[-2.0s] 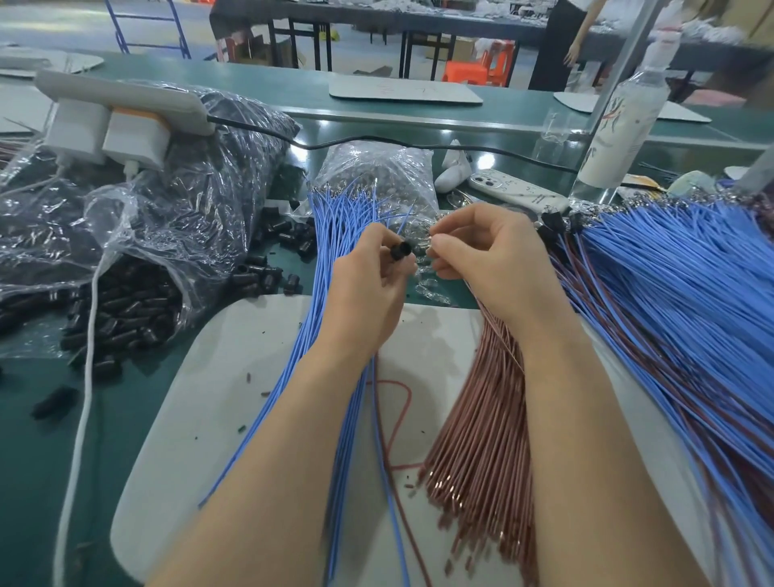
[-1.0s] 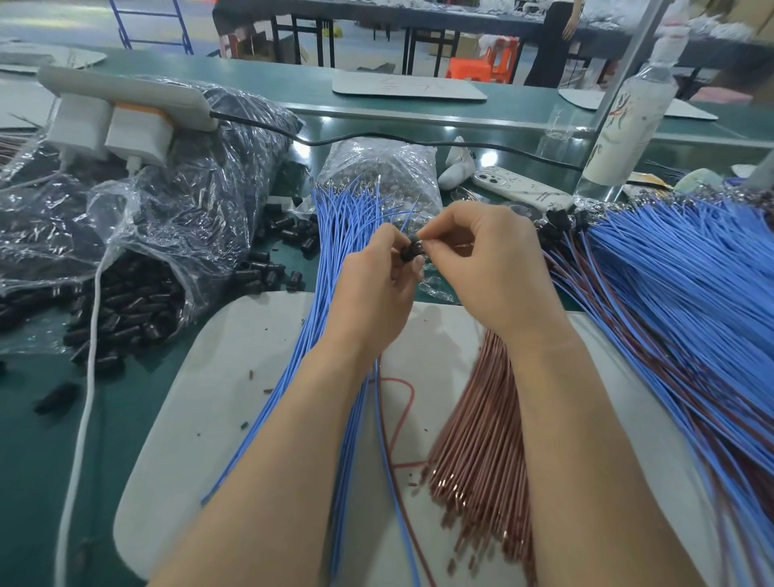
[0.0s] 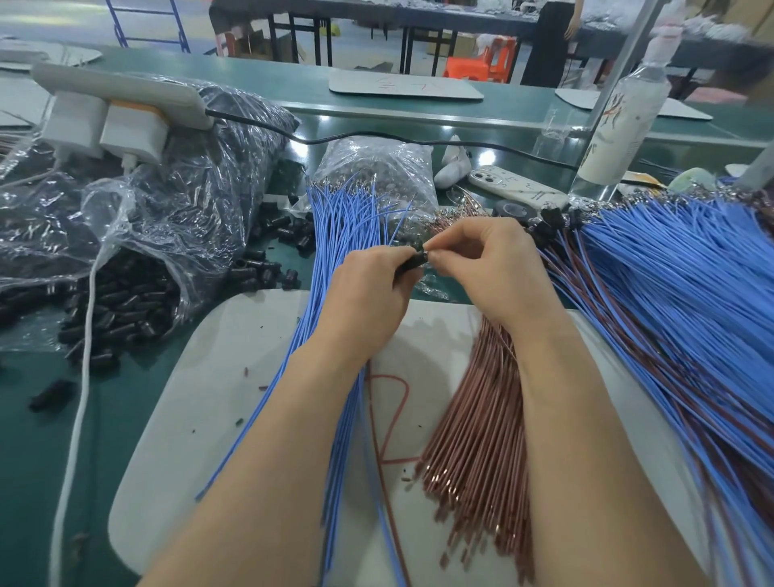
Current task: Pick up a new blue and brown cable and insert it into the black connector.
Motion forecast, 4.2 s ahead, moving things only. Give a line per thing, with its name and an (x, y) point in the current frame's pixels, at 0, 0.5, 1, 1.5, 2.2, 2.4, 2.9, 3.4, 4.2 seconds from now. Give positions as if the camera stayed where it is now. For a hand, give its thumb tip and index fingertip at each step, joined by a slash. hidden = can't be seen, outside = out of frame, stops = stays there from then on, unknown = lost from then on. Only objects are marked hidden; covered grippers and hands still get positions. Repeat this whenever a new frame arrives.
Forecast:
black connector: (414, 260) (398, 246) (407, 243) (423, 239) (423, 241) (430, 236) (421, 235) (413, 234) (425, 239)
single blue cable: (370, 448) (369, 439) (365, 435) (363, 432) (368, 429) (371, 428) (379, 422) (374, 420) (370, 419)
left hand: (419, 262)/(415, 270) (400, 255)/(414, 245) (409, 254)/(414, 253) (419, 257)/(421, 259) (414, 251)/(425, 267) (417, 248)/(429, 263) (412, 243)/(421, 253) (407, 240)/(422, 248) (413, 253)/(419, 261)
right hand: (431, 254)/(422, 248) (425, 250)/(413, 241) (410, 243)/(412, 233) (407, 240)/(418, 238) (420, 238)/(418, 244) (426, 232)/(423, 235) (417, 229)/(414, 233) (412, 227)/(407, 232) (424, 233)/(422, 238)

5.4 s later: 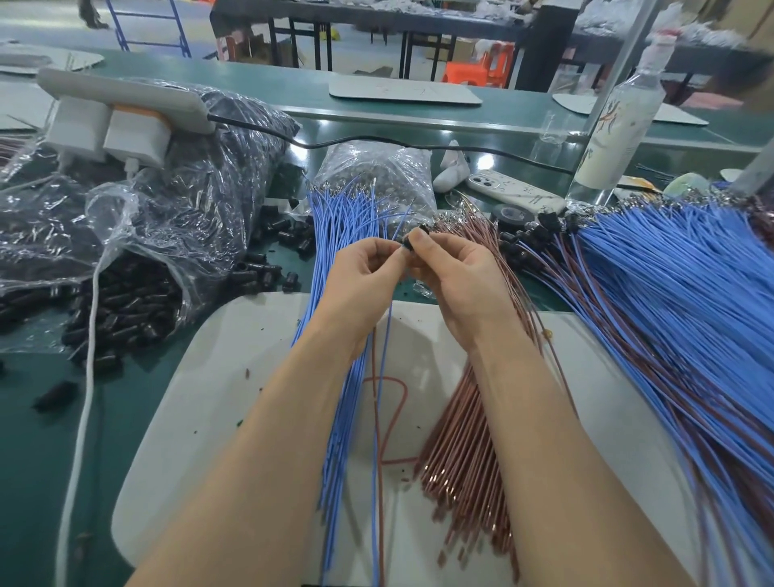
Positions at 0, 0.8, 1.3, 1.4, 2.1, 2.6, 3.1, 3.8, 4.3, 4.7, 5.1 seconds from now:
black connector: (412, 238) (421, 240) (425, 241) (425, 241) (408, 248) (409, 248) (397, 240) (397, 250) (405, 253) (406, 253) (412, 252)
single blue cable: (376, 424) (370, 418) (349, 418) (349, 418) (345, 422) (362, 422) stops
single brown cable: (377, 424) (377, 418) (379, 419) (381, 418) (383, 422) (386, 422) (391, 422) (406, 420) stops
left hand: (406, 248)/(414, 257) (409, 252)/(413, 257) (407, 258)/(414, 264) (407, 259)/(414, 266) (411, 259)/(408, 248) (413, 259)/(411, 245) (401, 250)/(405, 237) (403, 262)/(402, 252) (406, 266)/(410, 251) (407, 266)/(414, 250) (412, 266)/(420, 248)
right hand: (408, 235)/(403, 246) (413, 237)/(415, 244) (415, 242)/(421, 241) (415, 242)/(421, 240) (416, 240)/(405, 252) (442, 263)/(414, 258) (400, 264)/(395, 269) (398, 272)/(395, 284) (402, 270)/(400, 274) (404, 267)/(402, 265) (414, 265)/(406, 262)

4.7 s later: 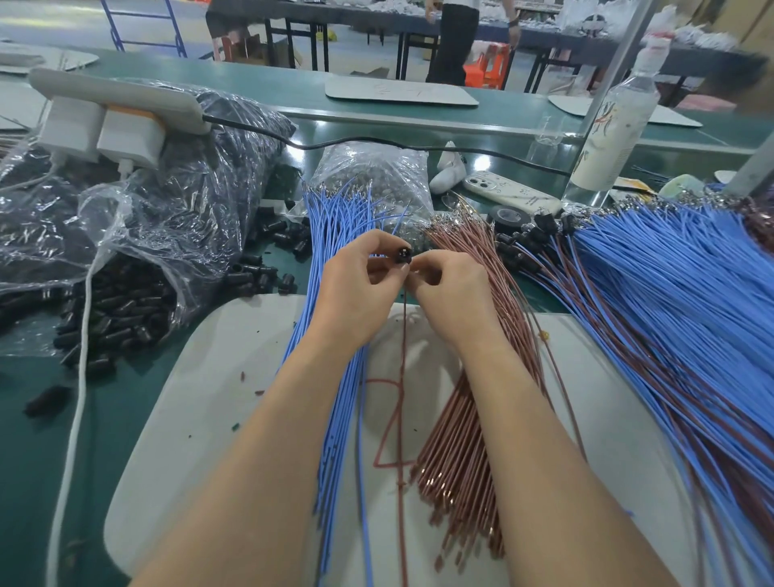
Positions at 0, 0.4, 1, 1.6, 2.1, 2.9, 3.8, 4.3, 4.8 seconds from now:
black connector: (403, 254) (409, 254) (414, 255) (397, 249) (416, 239) (416, 240) (414, 239) (408, 241) (408, 251)
single blue cable: (359, 426) (361, 426) (363, 427) (372, 424) (378, 424) (397, 423) stops
left hand: (404, 267)/(411, 252) (409, 268)/(417, 250) (412, 269)/(424, 250) (392, 263)/(403, 247) (398, 260)/(408, 259) (397, 263)/(408, 272) (400, 265)/(408, 276) (411, 257)/(413, 240) (406, 259)/(413, 242)
right hand: (401, 268)/(399, 266) (411, 266)/(403, 263) (412, 266)/(406, 267) (401, 255)/(395, 248) (410, 236)/(409, 239) (405, 239)/(410, 242) (404, 241)/(407, 249) (404, 239)/(402, 253) (450, 256)/(430, 240)

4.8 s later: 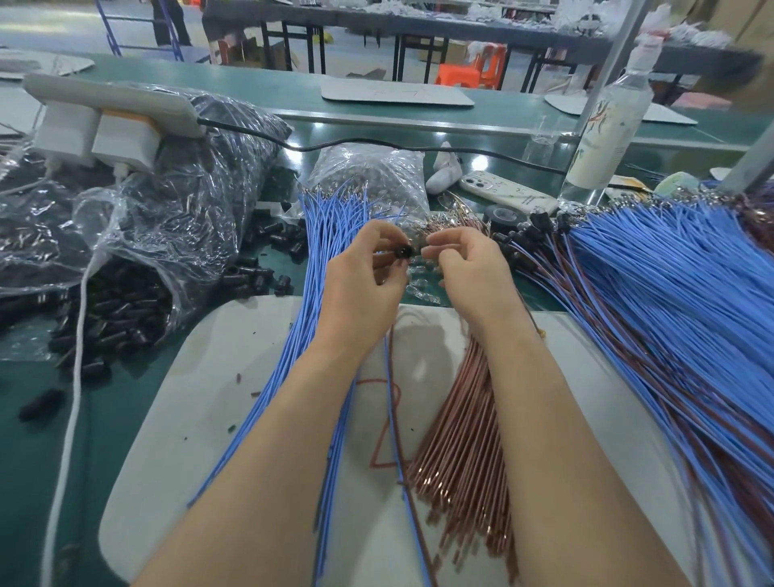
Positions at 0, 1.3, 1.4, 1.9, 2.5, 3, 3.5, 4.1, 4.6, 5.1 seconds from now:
black connector: (404, 252) (423, 235) (421, 236) (414, 242) (421, 236) (411, 238) (421, 240) (413, 233) (409, 232) (419, 240)
left hand: (401, 260)/(409, 243) (407, 260)/(412, 264) (404, 263)/(414, 272) (400, 257)/(411, 268) (404, 259)/(412, 270) (404, 252)/(413, 266) (411, 258)/(422, 268) (402, 253)/(408, 265) (399, 253)/(406, 263) (410, 262)/(416, 268)
right hand: (446, 256)/(426, 241) (411, 235)/(414, 233) (410, 235)/(414, 233) (400, 243)/(402, 255) (407, 236)/(409, 244) (401, 233)/(400, 249) (412, 229)/(410, 250) (405, 226)/(403, 248) (397, 229)/(395, 247) (415, 228)/(412, 246)

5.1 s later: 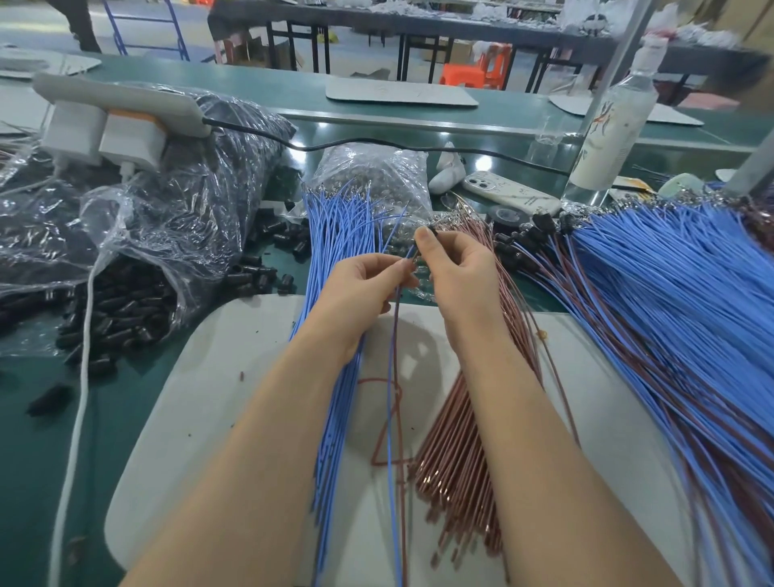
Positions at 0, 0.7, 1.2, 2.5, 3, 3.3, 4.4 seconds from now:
single blue cable: (391, 424) (384, 425) (382, 423) (361, 421) (363, 423) (361, 423) (355, 423)
single brown cable: (399, 424) (389, 425) (402, 423) (419, 420) stops
left hand: (412, 262)/(418, 268) (404, 257)/(412, 262) (409, 262)/(422, 272) (408, 265)/(428, 278) (405, 267)/(416, 289) (410, 260)/(411, 278) (410, 254)/(410, 265)
right hand: (418, 228)/(415, 245) (427, 226)/(421, 232) (452, 225)/(448, 228) (412, 237)/(407, 231) (415, 239)/(405, 237) (412, 241)/(400, 235) (406, 241)/(394, 236)

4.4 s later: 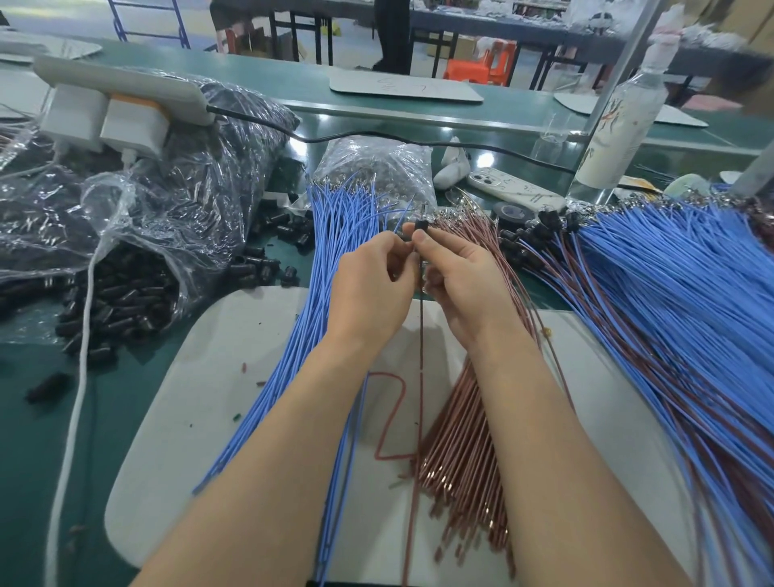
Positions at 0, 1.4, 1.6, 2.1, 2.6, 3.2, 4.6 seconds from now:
black connector: (421, 228) (422, 228) (419, 234) (405, 242) (409, 243) (420, 251) (409, 239)
single blue cable: (357, 418) (352, 419) (351, 417) (355, 412) (374, 415) (371, 419) (378, 417)
left hand: (415, 249)/(414, 261) (411, 255)/(413, 264) (412, 263)/(408, 276) (410, 242)/(412, 242) (413, 254)/(416, 238) (419, 266)/(432, 247) (392, 257)/(409, 233)
right hand: (411, 236)/(399, 231) (413, 237)/(403, 226) (408, 243)/(400, 233) (406, 251)/(410, 241) (414, 264)/(405, 258) (423, 265)/(414, 258) (409, 247)/(406, 236)

